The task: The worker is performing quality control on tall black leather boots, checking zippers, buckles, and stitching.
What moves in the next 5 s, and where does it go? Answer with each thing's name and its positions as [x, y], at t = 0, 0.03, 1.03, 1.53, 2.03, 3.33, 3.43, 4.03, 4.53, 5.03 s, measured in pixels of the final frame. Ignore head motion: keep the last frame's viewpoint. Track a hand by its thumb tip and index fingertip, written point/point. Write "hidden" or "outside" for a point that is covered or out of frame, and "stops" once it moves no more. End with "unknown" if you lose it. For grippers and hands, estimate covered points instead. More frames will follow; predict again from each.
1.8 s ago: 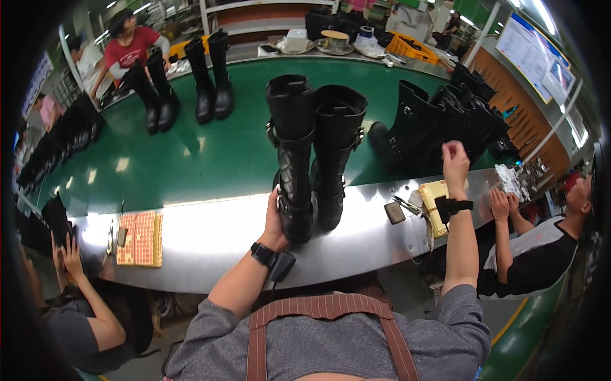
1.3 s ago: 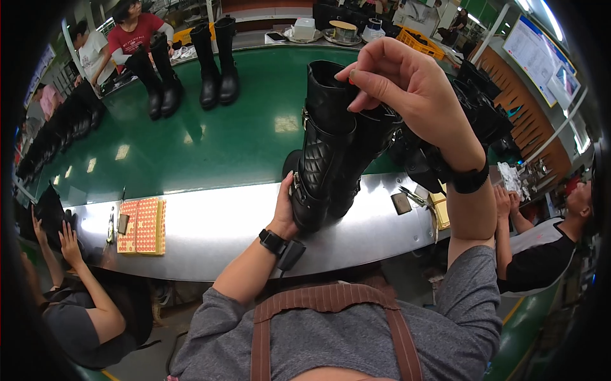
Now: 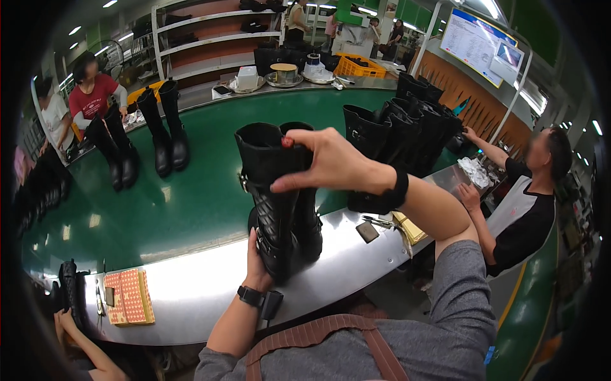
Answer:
tall black leather boot: [270, 200] [269, 198] [218, 112] stops
tall black leather boot: [305, 205] [305, 205] [243, 112] [243, 106] stops
tall black leather boot: [363, 133] [363, 133] [363, 133] [363, 133] [363, 133] [270, 208] [246, 219] [242, 266] [241, 302] [228, 263]
tall black leather boot: [390, 148] [390, 148] [390, 148] [390, 148] [387, 157] [328, 208] [334, 212] [376, 211] stops
small red sticker: [287, 142] [282, 128] [209, 80] [209, 80] [209, 80] [209, 80] [209, 80] hidden hidden hidden
left hand: [253, 230]/[280, 223] [251, 230]/[277, 223] [254, 239]/[265, 237] [258, 236]/[265, 235] [259, 235]/[266, 234] [286, 247]/[265, 230] [273, 250]/[258, 237] [248, 296]/[173, 274] [270, 377]/[279, 354] [249, 331]/[248, 311]
right hand: [280, 190]/[285, 152] [274, 174]/[281, 141] [228, 105]/[229, 83] [369, 151]/[378, 125] [381, 140]/[391, 122] [313, 258]/[343, 219] [324, 249]/[338, 226] [373, 280]/[386, 255] [256, 250]/[252, 247] [266, 240]/[262, 247]

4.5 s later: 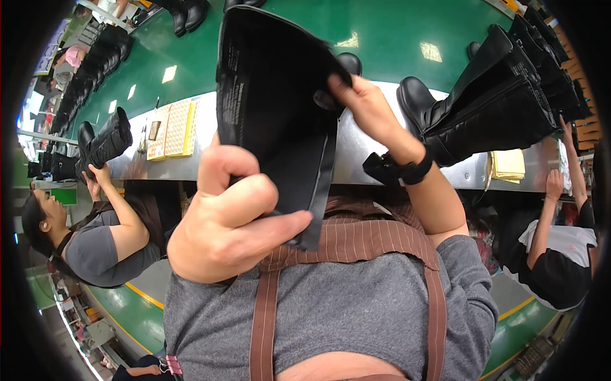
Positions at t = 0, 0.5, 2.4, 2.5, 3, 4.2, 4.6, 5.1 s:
tall black leather boot: [279, 124] [287, 85] [287, 77] [291, 76] [291, 68] stops
tall black leather boot: [482, 110] [482, 110] [482, 110] [482, 110] [482, 110] [498, 107] [487, 104] [488, 108]
left hand: [273, 244]/[298, 217] [274, 169]/[281, 134] [331, 142]/[310, 109] [330, 142]/[314, 116] [315, 138]/[279, 121] [508, 90]/[503, 120] stops
right hand: [329, 83]/[325, 81] [345, 75]/[337, 86] [330, 72]/[329, 101] [335, 69]/[334, 100] [443, 171]/[469, 170] [472, 150]/[480, 113] [516, 97]/[533, 98] [520, 99]/[525, 103]

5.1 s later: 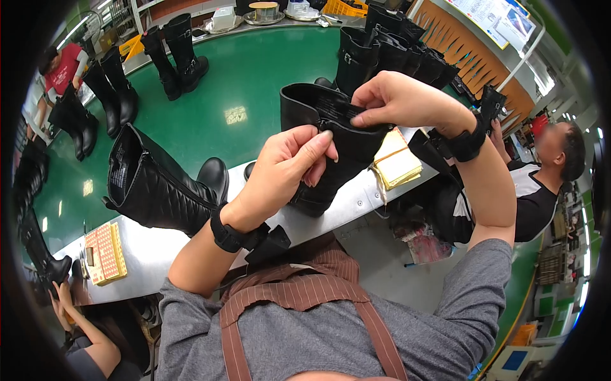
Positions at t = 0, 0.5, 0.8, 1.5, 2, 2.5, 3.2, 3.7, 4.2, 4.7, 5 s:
tall black leather boot: [164, 186] [164, 186] [164, 186] [159, 167] [168, 167] [190, 179] [224, 138] [188, 117] [189, 120] [186, 111] [186, 110]
tall black leather boot: [332, 148] [332, 144] [327, 144] [277, 127] [277, 130] [294, 144] [305, 102] [244, 100] [244, 102] [243, 95] [242, 95]
left hand: [326, 133]/[331, 158] [314, 134]/[332, 152] [246, 248]/[238, 261] [192, 168]/[203, 159] [203, 171]/[214, 161] [195, 174]/[199, 156] [190, 167]/[213, 156] [183, 167]/[199, 158] [184, 167]/[197, 159] stops
right hand: [354, 123]/[366, 121] [382, 105]/[363, 108] [323, 217]/[317, 186] [267, 153]/[249, 149] [265, 156]/[249, 153] [260, 176]/[250, 154] [270, 149]/[249, 150] [274, 142]/[263, 141] [273, 141]/[262, 141] [272, 144]/[263, 142] [272, 146]/[261, 143]

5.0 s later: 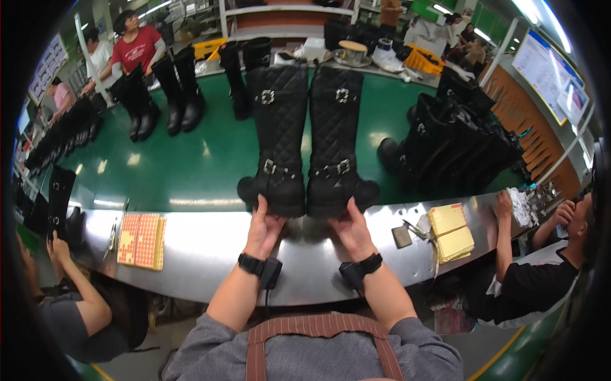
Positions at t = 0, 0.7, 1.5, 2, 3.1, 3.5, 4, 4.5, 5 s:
tall black leather boot: [280, 141] [278, 139] [279, 164] [280, 163] [274, 158] [328, 195] [337, 183] [318, 68] [304, 73]
tall black leather boot: [334, 141] [336, 141] [330, 163] [332, 161] [325, 172] [384, 239] [394, 187] [343, 63] [325, 71]
left hand: [259, 197]/[267, 189] [260, 198]/[267, 189] [261, 193]/[272, 190] [262, 195]/[268, 188] [277, 210]/[299, 197] [301, 217]/[318, 205] [272, 207]/[294, 205] [242, 215]/[251, 215] [246, 217]/[254, 218]
right hand: [352, 199]/[340, 193] [350, 199]/[341, 193] [353, 194]/[341, 193] [355, 195]/[343, 193] [324, 236]/[338, 184] [342, 276]/[320, 238] [319, 245]/[318, 203] [307, 91]/[329, 86] [301, 125]/[310, 107]

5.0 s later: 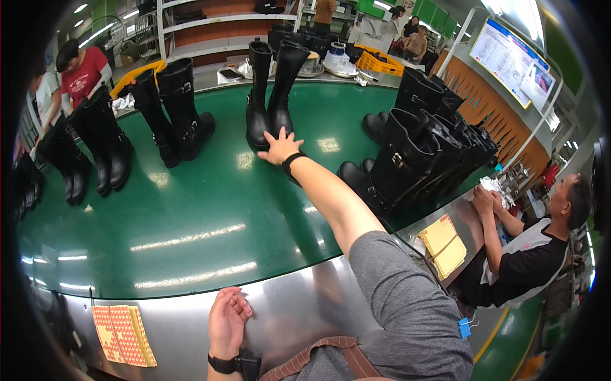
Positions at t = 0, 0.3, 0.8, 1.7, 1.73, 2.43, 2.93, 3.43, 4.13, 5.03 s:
pair of tall black boots: [393, 167] [393, 167] [393, 179] [352, 166] [341, 167] [127, 249] [140, 246] stops
tall black leather boot: hidden hidden hidden hidden hidden [431, 177] [431, 177] [425, 164] [317, 262] [333, 315]
tall black leather boot: hidden hidden hidden hidden hidden [468, 202] [468, 202] [454, 179] [475, 301] [410, 245]
left hand: [227, 294]/[236, 291] [223, 285]/[235, 284] [228, 280]/[237, 278] [235, 279]/[243, 278] [237, 279]/[244, 279] [230, 280]/[239, 278] [225, 279]/[234, 279] [226, 279]/[235, 279] [357, 306]/[340, 275] [323, 359]/[263, 368]
right hand: [259, 157]/[266, 133] [276, 221]/[271, 188] [410, 172]/[419, 152] [360, 114]/[371, 98] [347, 101]/[358, 88] [114, 240]/[102, 193] [436, 157]/[450, 130] [437, 151]/[444, 141] [418, 368]/[486, 348] [386, 302]/[394, 271]

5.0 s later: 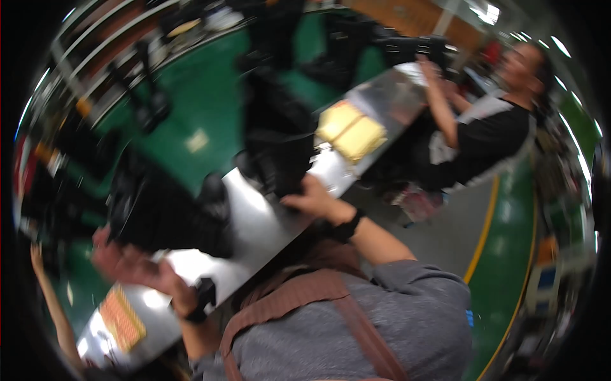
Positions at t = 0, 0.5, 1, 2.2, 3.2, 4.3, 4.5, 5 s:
tall black leather boot: [167, 210] [167, 210] [163, 234] [157, 220] [160, 213] [136, 233] stops
tall black leather boot: [277, 138] [298, 129] [265, 155] [265, 155] [265, 155] [291, 138] [287, 136] [283, 132]
left hand: [156, 246]/[102, 243] [165, 248]/[146, 228] [203, 319]/[183, 286] [213, 252]/[202, 243] [148, 220]/[83, 217] [245, 229]/[236, 222] [272, 203]/[269, 208] [251, 183]/[262, 196]
right hand: [285, 203]/[285, 170] [291, 186]/[308, 156] [199, 214]/[193, 190] [217, 241]/[228, 251] [188, 228]/[200, 242] [286, 188]/[285, 174] [287, 195]/[282, 182] [284, 210]/[278, 194]

